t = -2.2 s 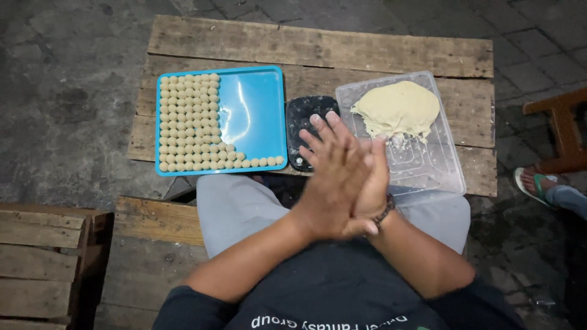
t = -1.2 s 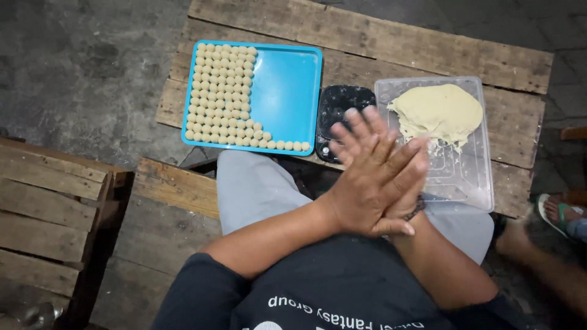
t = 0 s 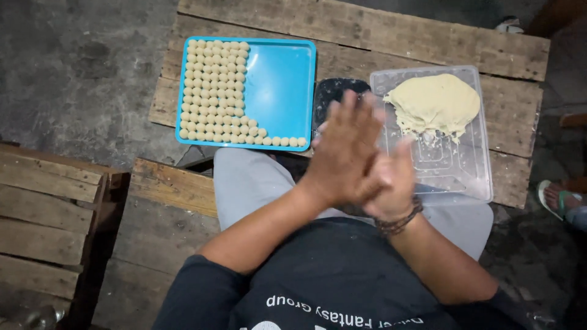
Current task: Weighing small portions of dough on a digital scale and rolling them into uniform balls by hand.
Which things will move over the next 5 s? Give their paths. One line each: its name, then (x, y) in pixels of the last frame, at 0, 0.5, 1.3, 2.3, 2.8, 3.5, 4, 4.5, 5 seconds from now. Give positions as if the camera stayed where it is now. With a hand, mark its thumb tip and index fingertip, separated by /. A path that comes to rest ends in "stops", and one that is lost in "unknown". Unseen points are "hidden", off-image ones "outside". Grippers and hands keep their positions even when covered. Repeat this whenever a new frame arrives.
small dough ball: hidden hidden hidden hidden hidden (343, 146) (312, 138) (285, 131) (261, 125)
left hand: (391, 183)/(385, 115) (398, 197)/(403, 140) (404, 205)/(412, 138) (401, 182)/(398, 115) (397, 195)/(402, 128) (343, 154)/(344, 144) (263, 126)/(259, 124) (290, 135)/(288, 137) (368, 197)/(364, 187)
right hand: (426, 134)/(370, 102) (432, 135)/(370, 99) (429, 129)/(375, 103) (412, 133)/(356, 109) (409, 134)/(369, 110) (380, 133)/(351, 122) (359, 138)/(342, 133) (343, 145)/(336, 130) (250, 189)/(251, 169)

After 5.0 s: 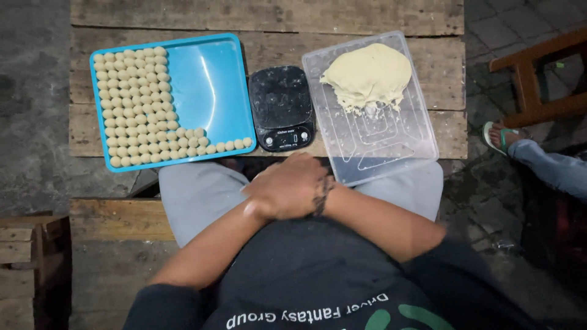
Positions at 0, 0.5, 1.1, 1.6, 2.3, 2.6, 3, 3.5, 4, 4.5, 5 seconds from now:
small dough portion: hidden hidden hidden hidden (360, 113) (293, 106) (285, 103) stops
left hand: (326, 181)/(320, 172) (301, 187)/(302, 182) (298, 182)/(301, 179) (298, 183)/(300, 179) (299, 181)/(300, 178) (295, 183)/(290, 182) (295, 181)/(289, 181) (296, 181)/(295, 179) stops
right hand: (188, 209)/(187, 186) (410, 83)/(413, 78) (399, 87)/(407, 81) (398, 89)/(401, 78) (357, 120)/(364, 109) (296, 110)/(293, 97) (300, 106)/(293, 97) (357, 126)/(355, 117) (376, 108)/(383, 98) (373, 90)/(379, 84) (367, 114)/(366, 111)

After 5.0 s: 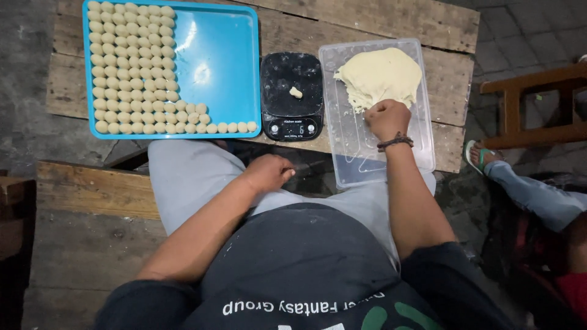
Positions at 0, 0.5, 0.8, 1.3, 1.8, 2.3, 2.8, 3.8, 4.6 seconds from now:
right hand: (371, 117)/(371, 114) (303, 94)/(301, 88) (299, 92)/(300, 90) (316, 93)/(319, 88) (332, 95)/(330, 87) (313, 94)/(313, 86) (370, 105)/(375, 101) (361, 103)/(363, 102) (362, 105)/(367, 105)

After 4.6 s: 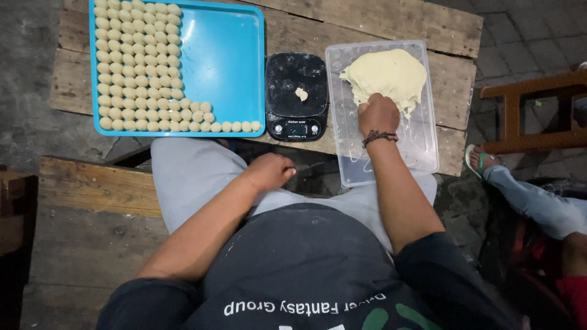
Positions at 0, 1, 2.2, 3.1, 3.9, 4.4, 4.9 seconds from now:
left hand: (294, 173)/(293, 170) (291, 173)/(290, 171) (309, 127)/(319, 107) (345, 166)/(356, 97) (374, 204)/(384, 124) (360, 178)/(365, 101) (384, 207)/(393, 137)
right hand: (365, 107)/(370, 107) (300, 100)/(299, 91) (341, 115)/(331, 88) (384, 172)/(367, 105) (392, 119)/(335, 87) (332, 140)/(297, 117) (397, 112)/(338, 77)

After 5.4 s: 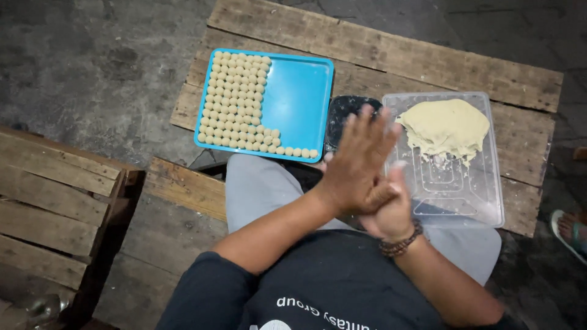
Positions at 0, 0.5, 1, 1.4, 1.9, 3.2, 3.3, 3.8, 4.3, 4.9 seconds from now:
left hand: (402, 194)/(400, 127) (407, 203)/(408, 136) (404, 194)/(400, 128) (419, 228)/(428, 161) (398, 193)/(398, 130) (377, 175)/(374, 159) (367, 176)/(367, 163) (288, 142)/(285, 141) (291, 147)/(290, 138) (329, 177)/(329, 167)
right hand: (405, 159)/(353, 135) (419, 239)/(433, 165) (412, 155)/(360, 132) (442, 140)/(386, 119) (399, 143)/(348, 127) (388, 147)/(362, 137) (387, 149)/(356, 140) (399, 160)/(388, 158) (483, 160)/(479, 159) (457, 144)/(477, 142)

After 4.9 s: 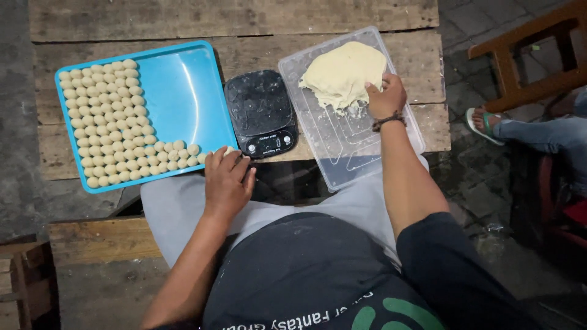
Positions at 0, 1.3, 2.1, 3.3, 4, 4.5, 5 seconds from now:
small dough portion: hidden (386, 96) (364, 111) (275, 105) (268, 99) stops
left hand: (254, 168)/(249, 158) (256, 173)/(253, 165) (273, 181)/(271, 173) (272, 182)/(271, 176) (273, 183)/(273, 178) (273, 183)/(273, 178) (271, 185)/(265, 185)
right hand: (368, 84)/(384, 76) (382, 102)/(386, 90) (360, 117)/(361, 108) (281, 115)/(274, 108) (330, 118)/(326, 109) (303, 108)/(302, 104) (264, 103)/(268, 95)

